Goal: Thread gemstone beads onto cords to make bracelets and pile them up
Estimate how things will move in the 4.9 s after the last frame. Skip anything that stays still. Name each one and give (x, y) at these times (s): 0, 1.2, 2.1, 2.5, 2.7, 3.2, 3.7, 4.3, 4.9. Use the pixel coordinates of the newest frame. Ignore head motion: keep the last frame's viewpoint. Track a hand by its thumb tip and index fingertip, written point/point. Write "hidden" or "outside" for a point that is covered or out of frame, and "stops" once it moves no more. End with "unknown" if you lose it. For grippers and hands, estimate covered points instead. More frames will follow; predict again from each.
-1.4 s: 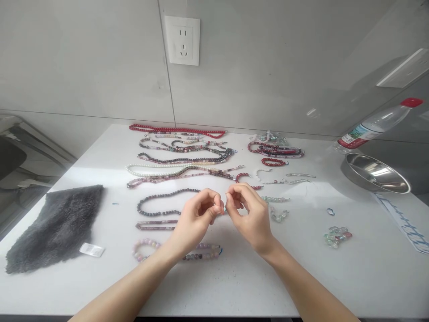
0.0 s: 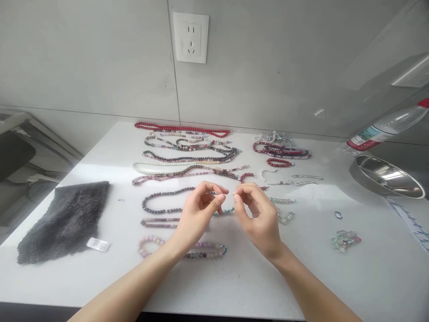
left hand: (225, 194)/(221, 196) (226, 193)/(221, 195) (221, 188)/(217, 194) (221, 197)/(221, 200) (217, 201)/(222, 203) (217, 199)/(219, 202) (215, 200)/(218, 201) (222, 196)/(222, 198) (231, 197)/(224, 193)
right hand: (236, 196)/(235, 199) (232, 194)/(230, 197) (232, 196)/(233, 199) (229, 200)/(229, 207) (229, 203)/(227, 209) (232, 202)/(230, 207) (234, 201)/(231, 207) (235, 196)/(232, 202) (234, 193)/(233, 199)

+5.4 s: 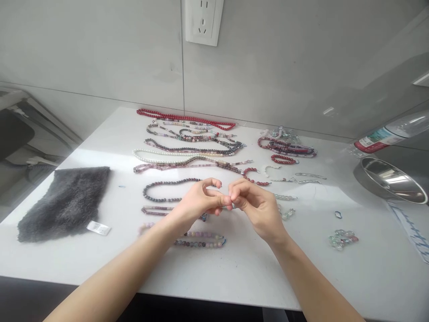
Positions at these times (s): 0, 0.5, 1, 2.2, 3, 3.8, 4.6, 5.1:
left hand: (235, 199)/(222, 188) (236, 196)/(231, 196) (227, 195)/(232, 197) (226, 198)/(224, 196) (232, 190)/(215, 188) (229, 190)/(208, 196) (233, 189)/(216, 196) (239, 191)/(224, 194)
right hand: (234, 194)/(234, 201) (238, 191)/(235, 194) (236, 193)/(233, 195) (241, 191)/(237, 184) (234, 194)/(234, 201) (235, 190)/(225, 198) (240, 185)/(241, 197) (246, 181)/(244, 192)

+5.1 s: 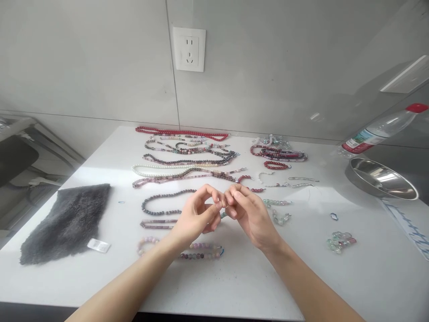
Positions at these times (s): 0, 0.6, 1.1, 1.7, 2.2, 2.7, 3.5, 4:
turquoise bead bracelet on cord: (221, 217) (227, 216) (222, 218) (217, 217) (213, 222) (219, 218) (222, 215) (224, 212)
left hand: (228, 199)/(215, 202) (227, 211)/(212, 211) (221, 197)/(218, 199) (227, 203)/(224, 205) (229, 201)/(226, 205) (224, 199)/(222, 206) (225, 198)/(222, 203) (224, 199)/(224, 202)
right hand: (234, 189)/(234, 200) (232, 202)/(233, 209) (229, 198)/(230, 203) (228, 201)/(229, 206) (233, 197)/(234, 203) (234, 198)/(234, 205) (229, 199)/(230, 206) (228, 195)/(228, 199)

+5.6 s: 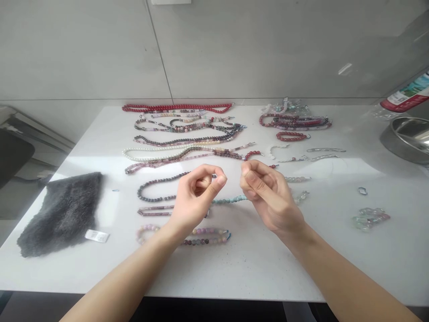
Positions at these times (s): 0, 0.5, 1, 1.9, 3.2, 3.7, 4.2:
turquoise bead bracelet on cord: (228, 201) (227, 204) (230, 203) (229, 200) (221, 195) (219, 198) (217, 201)
left hand: (228, 176)/(223, 181) (225, 178)/(220, 183) (223, 184)/(219, 189) (230, 181)/(222, 188) (221, 170)/(224, 177) (221, 166)/(223, 178) (220, 167)/(221, 179)
right hand: (245, 170)/(245, 176) (249, 172)/(252, 184) (255, 172)/(260, 182) (247, 174)/(248, 182) (241, 169)/(242, 178) (244, 167)/(237, 173) (234, 176)/(234, 186)

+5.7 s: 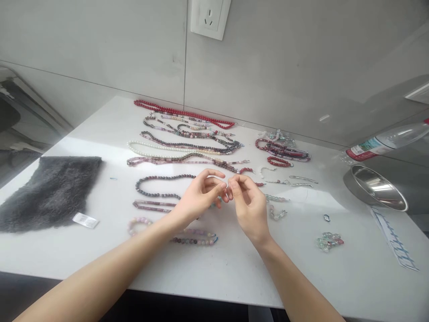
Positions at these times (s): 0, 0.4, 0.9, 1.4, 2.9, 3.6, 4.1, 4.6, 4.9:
left hand: (230, 182)/(226, 177) (228, 183)/(223, 181) (222, 182)/(218, 179) (222, 189)/(223, 179) (226, 202)/(220, 191) (223, 195)/(225, 192) (223, 188)/(211, 181) (227, 189)/(213, 183) (226, 191)/(208, 186)
right hand: (231, 180)/(231, 186) (230, 187)/(230, 188) (225, 194)/(220, 191) (230, 195)/(224, 190) (229, 201)/(228, 206) (229, 198)/(226, 199) (225, 191)/(221, 187) (223, 194)/(221, 193) (224, 193)/(224, 196)

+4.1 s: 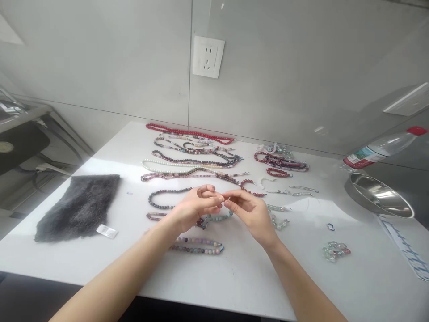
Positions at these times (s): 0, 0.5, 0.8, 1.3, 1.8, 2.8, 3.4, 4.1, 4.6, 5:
turquoise bead bracelet on cord: (219, 217) (221, 218) (219, 218) (220, 218) (226, 217) (228, 215) (226, 217) (224, 219) stops
left hand: (224, 199)/(214, 193) (227, 199)/(216, 195) (227, 201)/(212, 198) (221, 198)/(206, 196) (224, 201)/(209, 198) (225, 204)/(209, 202) (228, 201)/(204, 199) stops
right hand: (226, 201)/(224, 198) (225, 204)/(223, 203) (226, 203)/(226, 206) (226, 202)/(224, 204) (228, 199)/(227, 201) (236, 202)/(239, 206) (241, 200)/(243, 206) (238, 199)/(239, 204) (233, 197)/(233, 199) (228, 202)/(226, 199)

